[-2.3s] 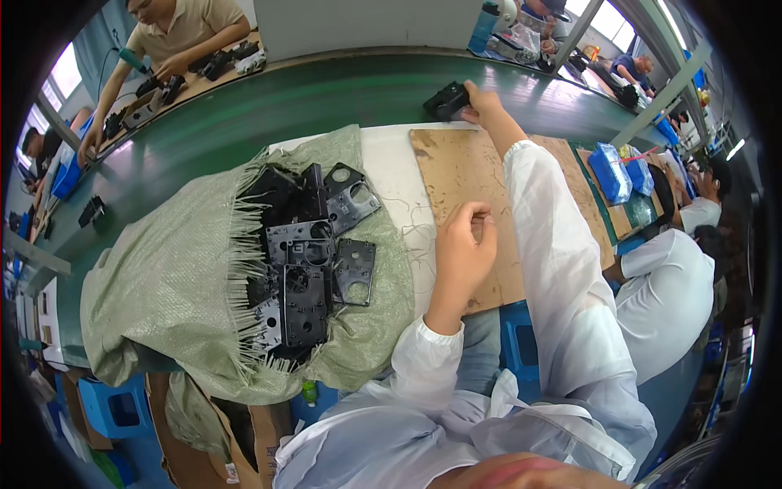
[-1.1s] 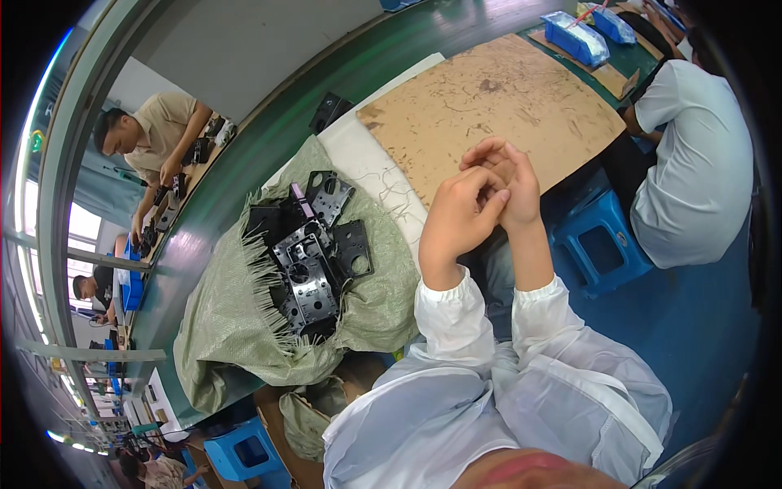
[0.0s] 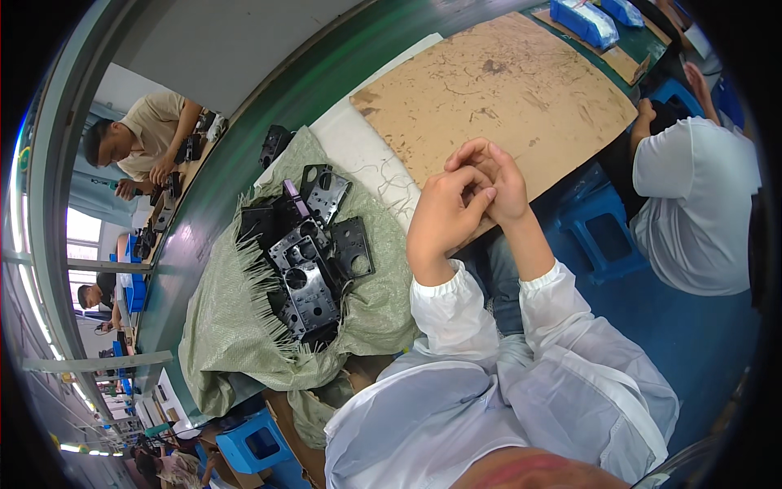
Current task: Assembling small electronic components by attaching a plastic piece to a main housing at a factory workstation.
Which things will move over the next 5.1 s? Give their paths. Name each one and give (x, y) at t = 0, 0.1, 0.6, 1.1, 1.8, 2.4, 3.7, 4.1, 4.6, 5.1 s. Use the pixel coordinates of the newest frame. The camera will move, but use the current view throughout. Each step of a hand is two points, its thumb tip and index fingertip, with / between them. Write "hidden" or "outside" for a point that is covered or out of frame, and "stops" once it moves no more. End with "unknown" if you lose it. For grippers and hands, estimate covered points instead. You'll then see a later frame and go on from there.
left hand: (490, 194)/(484, 191) (490, 192)/(484, 188) (490, 194)/(484, 190) (489, 189)/(483, 185) (483, 185)/(478, 181) (469, 168)/(472, 168) (340, 197)/(361, 147) (405, 205)/(447, 132) (434, 182)/(480, 174) (437, 157)/(470, 178)
right hand: (493, 144)/(461, 155) (493, 143)/(460, 155) (491, 143)/(462, 156) (490, 140)/(462, 152) (489, 143)/(463, 152) (511, 136)/(468, 143) (535, 131)/(471, 108) (456, 237)/(454, 119) (468, 226)/(450, 126) (462, 216)/(440, 147)

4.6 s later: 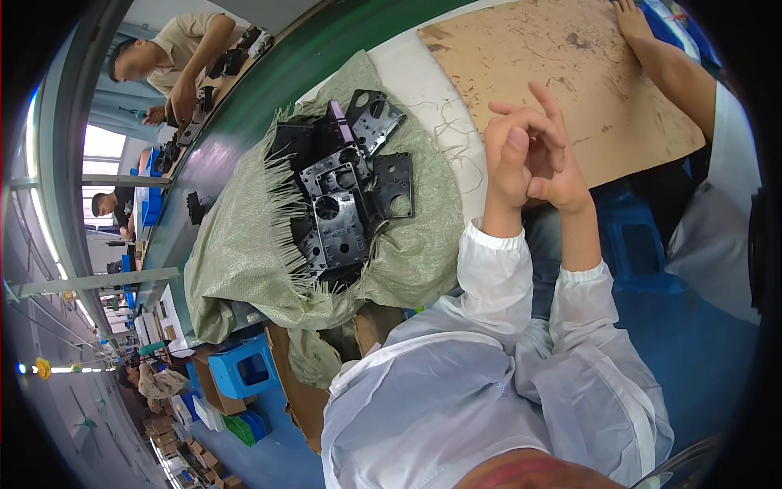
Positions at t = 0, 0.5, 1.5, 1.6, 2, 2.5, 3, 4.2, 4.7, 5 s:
left hand: (513, 134)/(556, 142) (519, 109)/(545, 142) (518, 102)/(544, 136) (519, 103)/(543, 138) (516, 100)/(541, 133) (518, 97)/(543, 131) stops
right hand: (535, 192)/(530, 83) (530, 179)/(515, 101) (531, 172)/(515, 102) (532, 174)/(514, 103) (534, 171)/(514, 104) (537, 167)/(514, 103) (535, 166)/(514, 101) stops

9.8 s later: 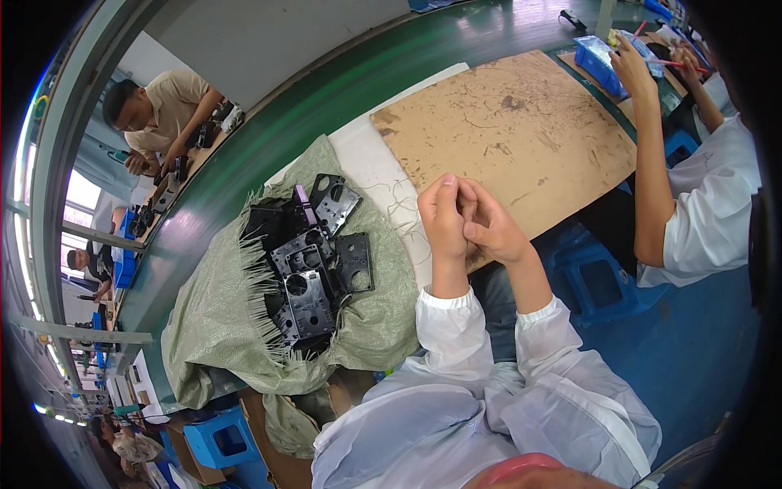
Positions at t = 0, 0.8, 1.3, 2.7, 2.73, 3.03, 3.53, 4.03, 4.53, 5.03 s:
black gear housing with metal crank: hidden hidden (518, 112) (492, 123) (487, 131) (463, 153) (461, 156) (458, 159) (449, 164) (470, 199)
black plastic cover with holes: (309, 302) (309, 302) (309, 302) (309, 302) (309, 302) (309, 302) (309, 302) (305, 311) (531, 173) (524, 185)
right hand: (469, 230)/(447, 184) (470, 227)/(450, 182) (468, 228)/(449, 184) (513, 122)/(510, 120) (512, 123)/(508, 119) (502, 141)/(495, 132) (420, 225)/(376, 216) (331, 291)/(287, 294) (576, 169)/(510, 139) (547, 167)/(509, 179)

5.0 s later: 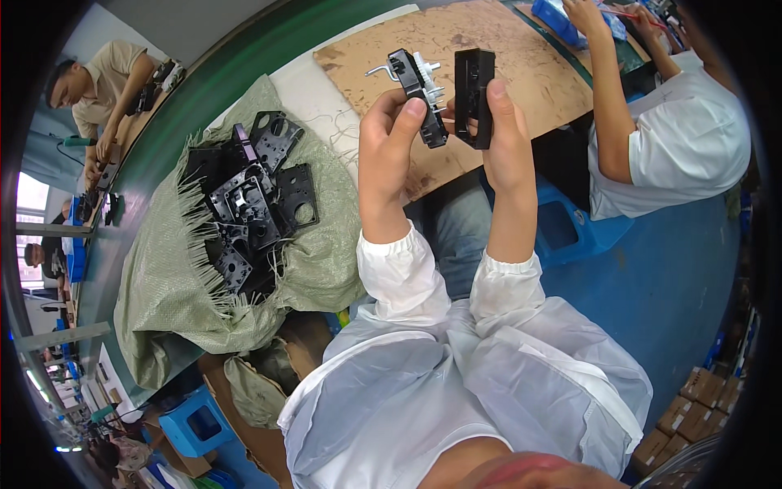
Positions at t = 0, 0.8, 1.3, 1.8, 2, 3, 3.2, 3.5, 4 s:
black gear housing with metal crank: (417, 95) (429, 104) (428, 107) (436, 110) (434, 110) (403, 95) (413, 109) (423, 120) (353, 122)
black plastic cover with holes: (474, 98) (461, 102) (457, 104) (459, 108) (455, 108) (427, 99) (438, 111) (444, 130) (380, 115)
left hand: (420, 99)/(422, 93) (432, 110)/(423, 100) (433, 114)/(420, 102) (443, 123)/(425, 109) (442, 123)/(422, 101) (450, 123)/(435, 105) (451, 141)/(438, 110) (450, 162)/(444, 129) (427, 128)/(411, 101)
right hand: (499, 79)/(458, 96) (476, 80)/(446, 100) (469, 81)/(444, 103) (480, 84)/(441, 110) (472, 85)/(439, 106) (477, 84)/(437, 69) (483, 84)/(446, 69) (483, 99)/(454, 88) (423, 56)/(409, 54)

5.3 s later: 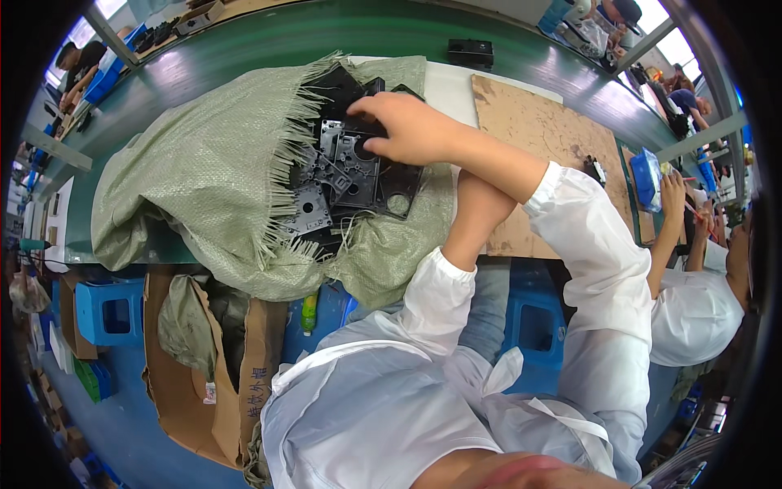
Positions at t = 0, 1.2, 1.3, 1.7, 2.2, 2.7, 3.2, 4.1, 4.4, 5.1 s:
black gear housing with metal crank: (594, 171) (594, 171) (594, 171) (588, 167) (575, 186) (534, 192) (541, 201) (550, 206) (548, 205) (549, 192)
black plastic cover with holes: (356, 169) (601, 247) (610, 260) (618, 266) (627, 243) (582, 215) (579, 217) (575, 219) (571, 217) (570, 204)
left hand: (524, 173)/(516, 159) (595, 196)/(581, 201) (591, 187)/(579, 187) (577, 172)/(572, 168) (567, 159)/(563, 158) (523, 150)/(530, 160) (532, 156)/(535, 168) (552, 167)/(548, 176) (549, 168)/(546, 173) (558, 230)/(555, 179)
right hand: (368, 150)/(355, 110) (594, 261)/(596, 250) (598, 268)/(600, 257) (619, 280)/(610, 261) (635, 258)/(622, 226) (598, 219)/(579, 192) (592, 216)/(578, 195) (587, 214)/(571, 197) (582, 212)/(566, 195) (563, 205)/(583, 191)

